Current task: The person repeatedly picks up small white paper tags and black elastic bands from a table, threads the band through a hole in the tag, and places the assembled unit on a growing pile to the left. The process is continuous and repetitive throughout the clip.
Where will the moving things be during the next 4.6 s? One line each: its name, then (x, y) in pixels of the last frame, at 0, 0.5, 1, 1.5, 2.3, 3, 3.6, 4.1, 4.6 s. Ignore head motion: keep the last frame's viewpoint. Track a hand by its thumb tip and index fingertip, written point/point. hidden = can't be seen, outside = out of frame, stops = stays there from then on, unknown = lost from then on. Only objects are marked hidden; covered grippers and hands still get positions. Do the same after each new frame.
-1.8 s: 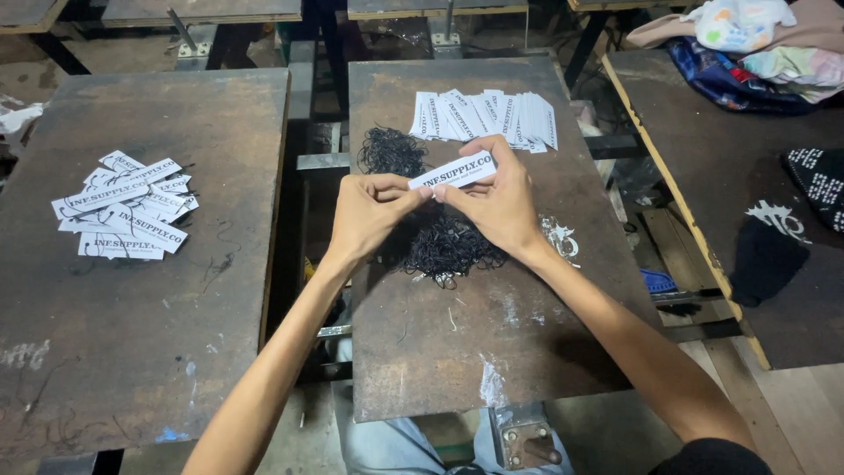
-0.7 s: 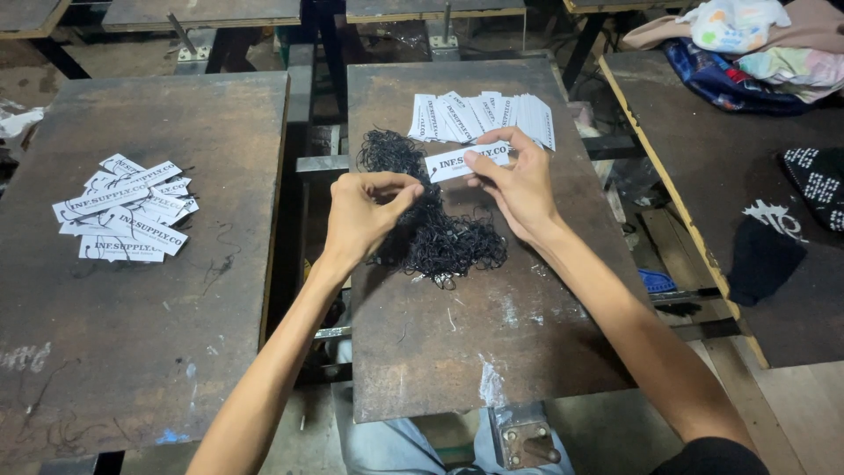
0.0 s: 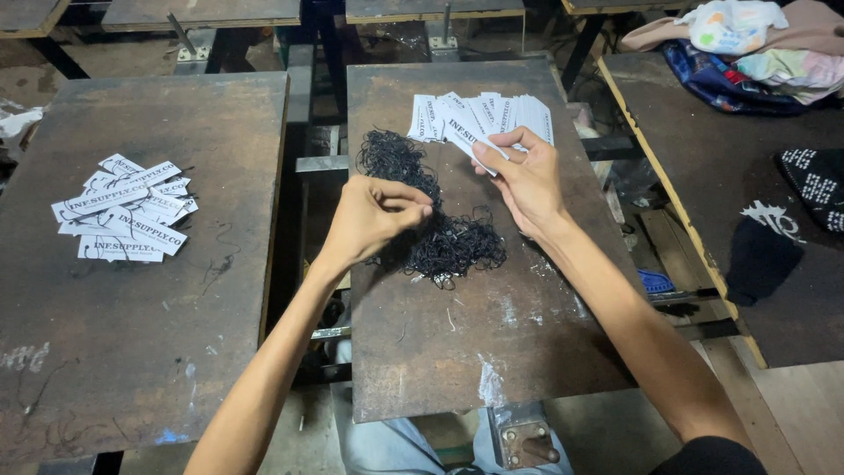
white paper tag: (472, 141) (478, 131) (464, 158) (452, 242) (442, 226) (457, 167) (459, 151) (451, 156) (423, 208)
black elastic band: (440, 166) (447, 164) (432, 185) (421, 234) (407, 205) (439, 182) (459, 179) (453, 182) (417, 211)
left hand: (426, 214)/(432, 202) (423, 234)/(433, 225) (414, 226)/(422, 221) (403, 204)/(409, 197) (396, 163)/(398, 155) (450, 204)/(454, 195) (453, 228)/(462, 219) (449, 226)/(455, 217) (435, 224)/(432, 206)
right hand: (472, 144)/(486, 139) (493, 131)/(500, 130) (478, 152)/(470, 145) (459, 227)/(454, 217) (453, 220)/(446, 206) (468, 168)/(472, 157) (470, 147)/(480, 145) (469, 152)/(472, 149) (436, 207)/(441, 189)

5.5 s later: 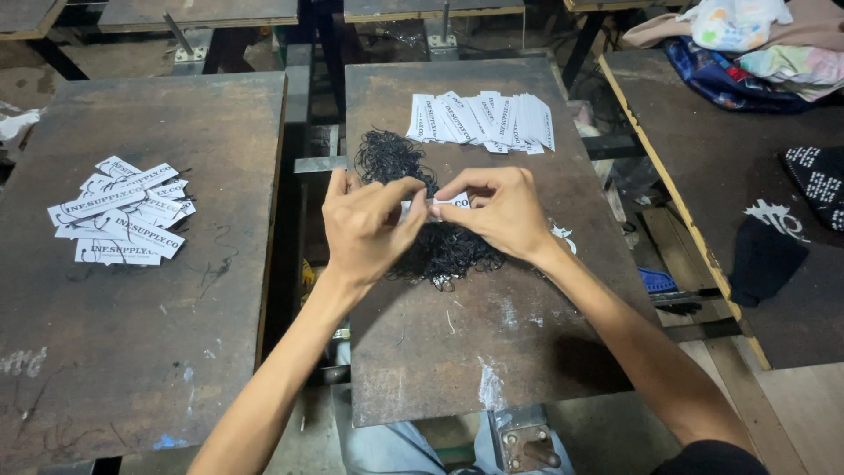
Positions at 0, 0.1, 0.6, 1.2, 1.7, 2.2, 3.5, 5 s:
white paper tag: (442, 205) (444, 203) (433, 168) (351, 127) (72, 146) (79, 216) stops
black elastic band: (430, 205) (431, 203) (426, 173) (340, 126) (69, 153) hidden (80, 219) (80, 219)
black elastic band: hidden hidden hidden hidden hidden hidden (449, 170) (429, 227)
left hand: (423, 190)/(425, 189) (427, 198)/(429, 197) (434, 197)/(435, 194) (351, 137)/(346, 142) (93, 150)/(108, 167) (80, 173)/(97, 168) (404, 167)/(415, 183) (409, 180)/(394, 161)
right hand: (435, 212)/(434, 191) (436, 207)/(435, 186) (442, 179)/(452, 156) (458, 159)/(465, 138) (472, 143)/(475, 131) (471, 177)/(468, 175) (470, 173)/(473, 162) (441, 304)/(434, 288)

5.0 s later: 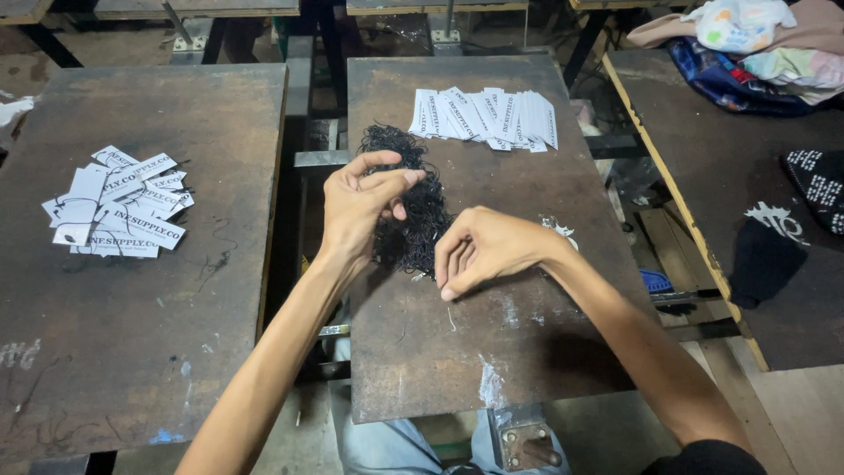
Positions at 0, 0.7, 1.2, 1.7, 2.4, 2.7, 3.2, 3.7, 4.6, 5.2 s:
white paper tag: hidden hidden (508, 119) (512, 128) (520, 124) (497, 140) (466, 154) (458, 166) stops
black elastic band: (433, 224) (415, 178) (415, 178) (415, 181) (418, 184) (419, 185) (428, 190) (420, 185) (432, 173) (425, 177)
left hand: (413, 176)/(398, 157) (406, 169)/(400, 156) (408, 170)/(403, 157) (410, 171)/(405, 159) (412, 176)/(409, 164) (412, 179)/(411, 168) (419, 191)/(420, 181) (420, 187)/(419, 177) (416, 177)/(429, 176) (428, 191)/(423, 167)
right hand: (443, 302)/(436, 286) (476, 176)/(474, 164) (505, 153)/(511, 146) (506, 164)/(525, 131) (516, 134)/(521, 124) (490, 151)/(493, 131) (463, 168)/(473, 136) (453, 176)/(465, 149) (450, 176)/(465, 153) (446, 185)/(460, 161)

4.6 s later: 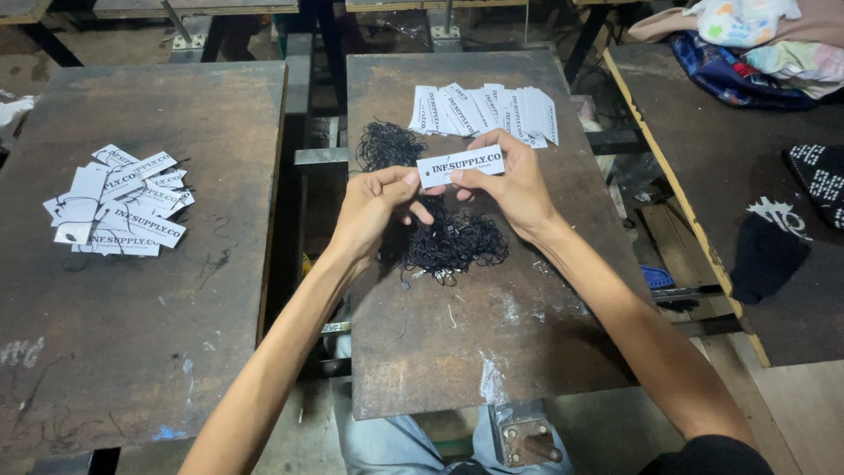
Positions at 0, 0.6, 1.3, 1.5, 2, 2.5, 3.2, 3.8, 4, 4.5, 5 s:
white paper tag: (460, 165) (458, 170) (454, 172) (451, 168) (464, 150) (505, 108) (500, 106) (452, 204) (440, 228) (442, 218) (457, 176)
black elastic band: (434, 172) (426, 175) (419, 170) (416, 164) (414, 152) (454, 142) (456, 153) (414, 199) (406, 208) (400, 194) (425, 173)
left hand: (418, 176)/(431, 174) (429, 189)/(425, 165) (415, 174)/(416, 159) (407, 168)/(409, 158) (390, 157)/(393, 154) (421, 199)/(427, 196) (429, 236)/(436, 238) (390, 183)/(401, 179) (384, 168)/(392, 166) (384, 149)/(394, 147) (414, 169)/(421, 165)
right hand: (452, 174)/(466, 151) (447, 183)/(461, 159) (445, 188)/(458, 156) (445, 178)/(453, 153) (466, 151)/(471, 136) (514, 113)/(522, 95) (509, 115)/(511, 100) (469, 188)/(453, 175) (455, 213)/(439, 204) (451, 216)/(444, 199) (469, 183)/(466, 167)

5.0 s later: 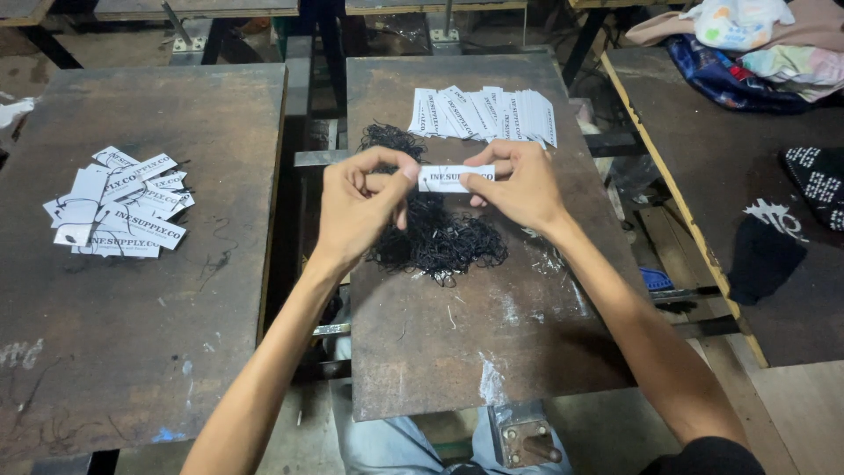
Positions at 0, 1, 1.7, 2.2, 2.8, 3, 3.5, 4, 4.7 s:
white paper tag: (456, 178) (470, 135) (459, 147) (431, 206) (433, 231) (449, 211) (440, 178) stops
black elastic band: (425, 175) (459, 164) (452, 174) (424, 209) (422, 227) (435, 208) (435, 182) (431, 173) (424, 171)
left hand: (414, 172)/(421, 167) (450, 225)/(459, 219) (442, 226)/(451, 222) (435, 225)/(436, 222) (424, 195)/(425, 191) (433, 199)/(433, 196) (444, 207)/(447, 205) (442, 201)/(445, 200) (432, 185)/(428, 187)
right hand: (469, 185)/(465, 169) (481, 141)/(489, 133) (480, 149)/(479, 139) (450, 197)/(443, 189) (441, 232)/(437, 217) (446, 218)/(439, 202) (452, 183)/(451, 169) (444, 175)/(451, 163) (441, 171)/(447, 156)

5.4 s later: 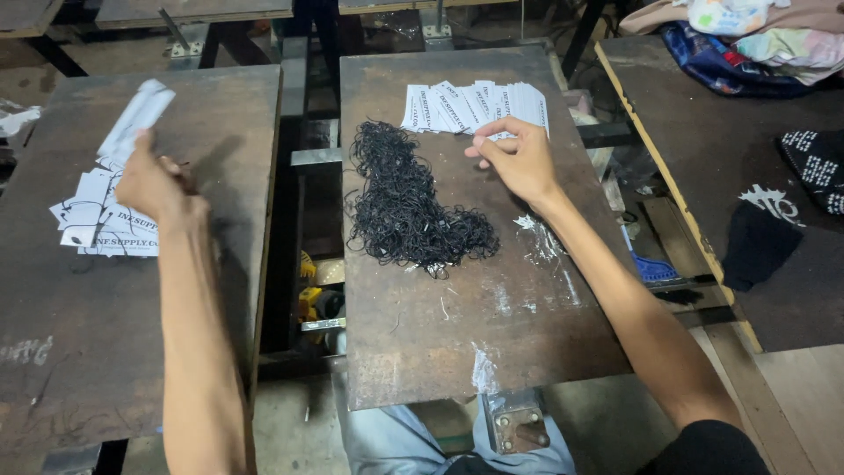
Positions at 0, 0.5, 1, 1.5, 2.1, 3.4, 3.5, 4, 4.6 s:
white paper tag: (136, 121) (93, 191) stops
white paper tag: (500, 108) (500, 108) (500, 108) (500, 108) (500, 108) (500, 108) (500, 108) (500, 108) (488, 123)
black elastic band: (131, 129) (91, 200) stops
black elastic band: hidden hidden hidden (448, 188) (428, 175) (394, 192) (396, 188) (410, 178) (410, 180)
left hand: (154, 133)/(155, 154) (113, 147)/(136, 145) (308, 126)/(322, 141) (366, 151)/(375, 164) (411, 165)/(420, 174) (362, 137)/(368, 134) (370, 140)/(376, 137) (402, 171)/(405, 162) (406, 175)/(400, 158)
right hand: (473, 142)/(472, 137) (449, 180)/(446, 179) (446, 202)/(446, 197) (454, 186)/(452, 186) (445, 189)/(441, 186) (430, 253)/(430, 259) (423, 237)/(423, 242) (498, 157)/(496, 136) (504, 145)/(502, 130)

